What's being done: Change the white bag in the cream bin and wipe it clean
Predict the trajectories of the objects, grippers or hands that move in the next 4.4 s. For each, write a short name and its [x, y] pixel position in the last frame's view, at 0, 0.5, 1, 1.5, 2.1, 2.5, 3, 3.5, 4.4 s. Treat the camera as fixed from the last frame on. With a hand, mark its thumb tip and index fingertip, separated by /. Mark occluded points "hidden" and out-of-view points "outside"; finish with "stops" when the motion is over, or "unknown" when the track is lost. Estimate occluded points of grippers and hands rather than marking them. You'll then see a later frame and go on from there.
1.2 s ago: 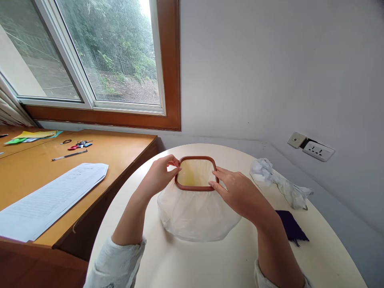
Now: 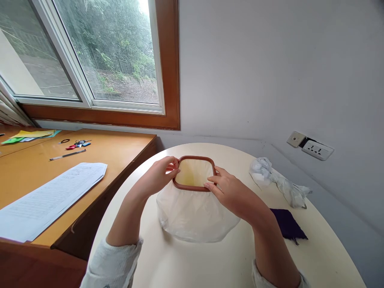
white bin liner bag: [196, 211] [196, 211] [196, 211] [196, 211] [196, 211] [196, 211] [196, 211] [198, 218] [199, 219]
left hand: [181, 169]/[182, 168] [182, 171]/[182, 170] [182, 183]/[184, 178] [187, 191]/[180, 193] [189, 191]/[181, 196] [188, 192]/[179, 196] [188, 193]/[180, 196] [187, 198]/[177, 200] [192, 171]/[188, 178]
right hand: [209, 182]/[213, 196] [207, 186]/[204, 188] [205, 191]/[193, 188] [204, 191]/[193, 189] [205, 188]/[201, 194] [204, 189]/[202, 196] [204, 189]/[201, 196] [202, 174]/[207, 157] [206, 175]/[209, 160]

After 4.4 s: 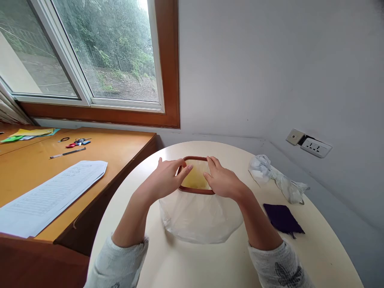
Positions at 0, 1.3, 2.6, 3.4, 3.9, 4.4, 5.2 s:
brown bin rim ring: [197, 174] [198, 174] [198, 175] [198, 174] [221, 161] [238, 152] [239, 145]
white bin liner bag: [199, 213] [198, 213] [200, 215] [201, 208] [224, 188] [241, 174] [243, 167]
cream plastic bin: [196, 193] [197, 194] [198, 196] [198, 195] [220, 178] [236, 166] [237, 159]
left hand: [192, 167]/[188, 174] [197, 166]/[192, 164] [195, 161]/[186, 151] [187, 204]/[173, 162] unknown
right hand: [205, 171]/[208, 157] [211, 182]/[205, 160] [205, 173]/[209, 155] [224, 172]/[226, 160] [249, 183]/[244, 169] [284, 191]/[285, 176] [291, 198]/[295, 181]

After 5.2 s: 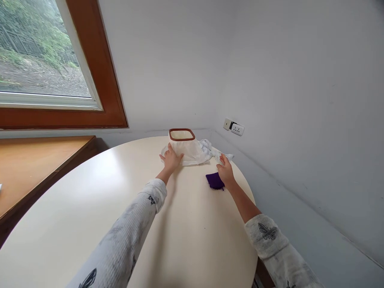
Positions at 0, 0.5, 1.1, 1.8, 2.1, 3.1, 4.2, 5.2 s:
brown bin rim ring: [182, 134] [183, 135] [183, 135] [183, 135] [183, 135] [183, 135] [180, 134] [172, 141]
white bin liner bag: [187, 151] [184, 152] [184, 152] [184, 152] [184, 152] [184, 152] [177, 151] [171, 160]
cream plastic bin: [182, 146] [183, 147] [183, 147] [183, 147] [183, 147] [183, 147] [179, 146] [171, 154]
left hand: [183, 154]/[170, 143] [162, 179]/[154, 156] unknown
right hand: [219, 165]/[221, 153] [199, 169]/[199, 154] [177, 196]/[173, 185] unknown

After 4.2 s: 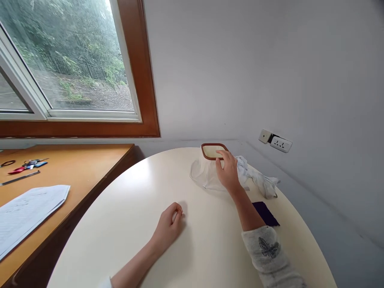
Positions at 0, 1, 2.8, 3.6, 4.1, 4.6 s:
brown bin rim ring: [215, 151] [205, 159] [175, 182] [177, 182] [175, 180] [197, 153]
white bin liner bag: [211, 172] [205, 183] [187, 214] [191, 215] [187, 208] [184, 201]
cream plastic bin: [212, 165] [204, 174] [175, 201] [178, 202] [174, 199] [170, 196]
right hand: [218, 161]/[215, 153] [208, 170]/[207, 172] [184, 196]/[186, 199] [183, 196]/[184, 200] [183, 196]/[182, 199] [204, 173]/[202, 174]

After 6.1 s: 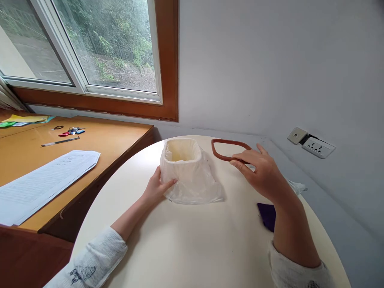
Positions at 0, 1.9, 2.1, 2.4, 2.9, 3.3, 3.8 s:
brown bin rim ring: [232, 150] [243, 221] stops
white bin liner bag: [189, 175] [185, 177] [187, 178] [189, 176] [191, 174] [189, 177] [197, 181]
left hand: [176, 179]/[170, 166] [168, 176]/[171, 175] [171, 179]/[173, 168] [171, 181]/[175, 165] [171, 166]/[174, 160] [172, 170]/[176, 167] [171, 169]/[176, 173]
right hand: [234, 163]/[232, 165] [212, 193]/[205, 187] [213, 194]/[204, 189] [212, 195]/[205, 194] [208, 172]/[203, 173] [211, 168]/[205, 169] [220, 163]/[213, 162]

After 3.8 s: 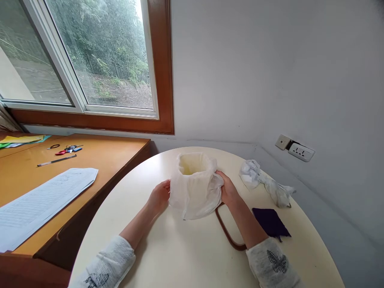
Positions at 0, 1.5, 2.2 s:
white bin liner bag: [195, 190] [192, 164] [191, 171]
left hand: [170, 180]/[175, 184] [145, 154]/[153, 146] [127, 170]/[130, 159]
right hand: [215, 171]/[208, 171] [232, 148]/[224, 143] [251, 169]/[245, 162]

